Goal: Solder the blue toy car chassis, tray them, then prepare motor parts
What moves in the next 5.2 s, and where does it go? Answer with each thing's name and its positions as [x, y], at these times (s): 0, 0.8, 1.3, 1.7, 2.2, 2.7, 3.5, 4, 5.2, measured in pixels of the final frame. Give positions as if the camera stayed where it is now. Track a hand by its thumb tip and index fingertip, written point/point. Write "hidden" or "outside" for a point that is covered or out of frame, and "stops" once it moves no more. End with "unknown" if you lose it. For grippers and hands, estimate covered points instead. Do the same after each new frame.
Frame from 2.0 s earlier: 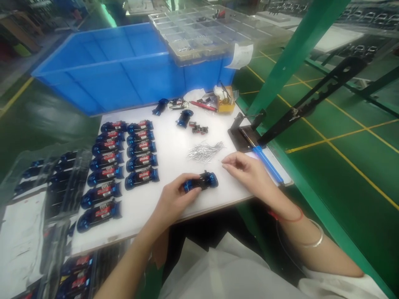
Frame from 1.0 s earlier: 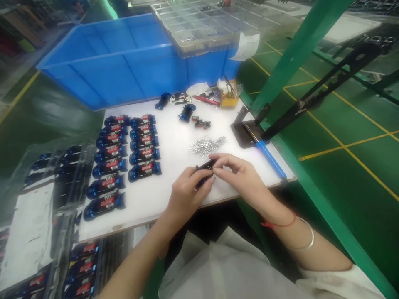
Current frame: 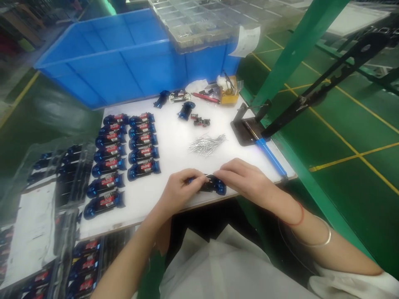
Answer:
blue toy car chassis: [207, 184] [203, 168] stops
left hand: [202, 178]/[207, 183] [202, 176]/[198, 157] [197, 174]/[193, 157] [196, 176]/[193, 159] stops
right hand: [224, 177]/[215, 176] [216, 175]/[207, 179] [210, 175]/[203, 178] [211, 178]/[201, 180] [210, 178]/[203, 181] [210, 179]/[203, 179] [210, 180]/[204, 180] [209, 181]/[205, 181] [207, 180]/[206, 184]

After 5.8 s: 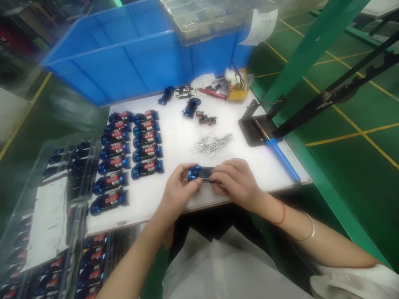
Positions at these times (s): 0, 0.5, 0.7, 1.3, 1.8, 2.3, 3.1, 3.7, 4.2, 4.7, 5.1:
blue toy car chassis: [203, 174] [214, 186] [213, 184] [205, 165] [205, 163] [205, 164] [205, 164] [205, 163] [223, 184] [221, 176] [210, 169]
blue-handled soldering iron: [272, 145] [272, 145] [272, 145] [273, 145] [271, 178] [249, 184] [249, 185] [259, 168] [246, 159] [250, 154] [243, 153]
left hand: [202, 178]/[197, 166] [209, 190]/[217, 187] [209, 187]/[216, 185] [203, 163]/[203, 164] [202, 162]/[205, 163] [203, 162]/[206, 164] [203, 163]/[207, 164] [202, 162]/[204, 163] [223, 200]/[231, 198] [216, 191]/[219, 174] [206, 177]/[200, 163]
right hand: [214, 177]/[212, 181] [222, 184]/[221, 188] [219, 182]/[218, 183] [275, 156]/[277, 152] [275, 189]/[278, 183] [254, 195]/[256, 188] [256, 196]/[254, 189] [259, 177]/[259, 172] [234, 173]/[234, 164] [236, 166]/[235, 158] [229, 163]/[232, 163]

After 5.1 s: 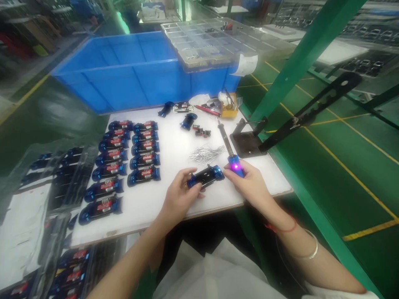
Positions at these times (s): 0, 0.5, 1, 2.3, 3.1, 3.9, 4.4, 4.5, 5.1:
blue toy car chassis: [206, 177] [200, 181] [200, 182] [195, 201] [200, 190] [211, 187] [214, 188] [213, 188] [214, 191]
blue-handled soldering iron: [234, 163] [218, 137] [206, 129] [210, 166] [234, 178] [230, 185] [232, 188] [232, 188] [229, 182]
small red and black motor part: [206, 134] [206, 134] hidden hidden [227, 182] [217, 186] [219, 186] [218, 186] [216, 190]
left hand: [202, 183]/[197, 171] [197, 185]/[196, 173] [196, 187]/[196, 174] [190, 206]/[189, 191] [197, 196]/[192, 180] [209, 193]/[206, 176] [213, 198]/[210, 179] [212, 199]/[209, 180] [209, 200]/[207, 176]
right hand: [223, 171]/[225, 171] [214, 143]/[215, 145] [204, 137]/[206, 137] [209, 171]/[207, 172] [230, 183]/[229, 184] [220, 189]/[221, 189] [222, 189]/[223, 189] [222, 190]/[223, 191] [217, 190]/[218, 190]

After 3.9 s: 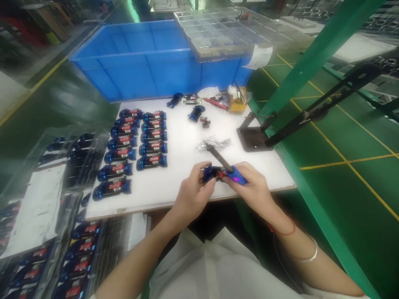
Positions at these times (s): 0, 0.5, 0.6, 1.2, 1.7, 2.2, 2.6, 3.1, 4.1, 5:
blue toy car chassis: [216, 174] [218, 175] [218, 175] [218, 178] [213, 188] [210, 184] [199, 165] [207, 168] [203, 167] [203, 163]
blue-handled soldering iron: [234, 174] [236, 177] [236, 176] [234, 170] [229, 172] [223, 169] [229, 168] [236, 162] [225, 151] [244, 166]
small red and black motor part: [221, 174] [223, 175] [222, 175] [221, 178] [216, 188] [212, 184] hidden hidden hidden hidden
left hand: [213, 179]/[211, 165] [217, 184]/[215, 167] [216, 185]/[215, 167] [213, 185]/[212, 163] [212, 189]/[205, 180] [213, 186]/[214, 182] [202, 165]/[203, 162] [212, 168]/[210, 164] [203, 167]/[201, 155] [203, 164]/[199, 154]
right hand: [224, 177]/[224, 177] [226, 177]/[227, 177] [226, 178]/[227, 179] [221, 177]/[222, 177] [214, 187]/[216, 185] [211, 183]/[206, 181] [213, 178]/[211, 169] [220, 166]/[219, 165] [218, 158]/[215, 158] [238, 172]/[236, 170]

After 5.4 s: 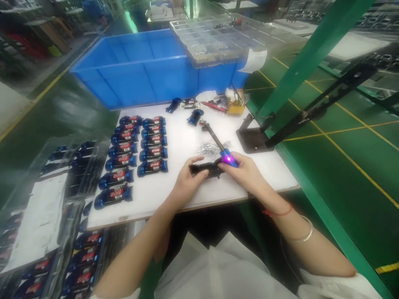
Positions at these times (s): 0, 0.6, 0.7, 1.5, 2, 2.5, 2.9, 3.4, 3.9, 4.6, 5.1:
blue-handled soldering iron: [227, 156] [227, 154] [231, 154] [250, 196] [247, 195] [248, 195] [248, 194] [250, 193] [249, 192] [260, 184] [245, 162]
left hand: [208, 170]/[204, 158] [207, 168]/[201, 152] [206, 165]/[199, 151] [204, 165]/[199, 153] [203, 166]/[200, 154] [204, 167]/[200, 154] [204, 166]/[200, 154] [205, 166]/[201, 154] [205, 167]/[201, 154] [204, 166]/[200, 154] [205, 171]/[202, 158]
right hand: [220, 164]/[220, 164] [222, 161]/[222, 161] [226, 161]/[226, 160] [252, 204]/[245, 203] [251, 201]/[242, 200] [250, 200]/[243, 201] [251, 201]/[247, 207] [254, 198]/[247, 199] [252, 198]/[247, 200] [263, 191]/[260, 198] [236, 168]/[234, 169]

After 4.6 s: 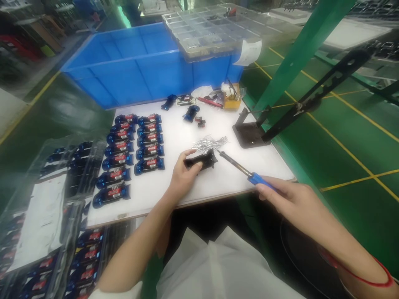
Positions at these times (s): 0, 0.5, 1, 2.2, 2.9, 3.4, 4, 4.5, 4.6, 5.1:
blue toy car chassis: [201, 161] [203, 164] [221, 171] [192, 179] [148, 183] [149, 183] [154, 177] stops
blue-handled soldering iron: [255, 179] [239, 157] [232, 153] [222, 169] [236, 162] [237, 164] [245, 159] [246, 159] [246, 160] [243, 159]
small red and black motor part: hidden hidden hidden [196, 176] [154, 180] [153, 180] [152, 180] hidden hidden hidden
blue toy car chassis: [191, 113] [191, 113] [191, 113] [191, 113] [191, 113] [191, 113] [191, 113] [190, 114] [190, 113] [191, 122]
left hand: [200, 162]/[195, 151] [201, 167]/[198, 155] [213, 185]/[226, 175] [180, 189]/[179, 177] [138, 191]/[136, 180] [154, 184]/[157, 168] [176, 133]/[178, 126] [192, 121]/[185, 119] [191, 121]/[184, 116] [188, 133]/[181, 122]
right hand: [257, 185]/[255, 192] [230, 163]/[229, 164] [221, 161]/[222, 163] [213, 175]/[211, 171] [224, 168]/[225, 165] [223, 170]/[225, 167] [232, 162]/[232, 162] [233, 165]/[234, 166] [233, 165]/[234, 166] [232, 166]/[230, 165]

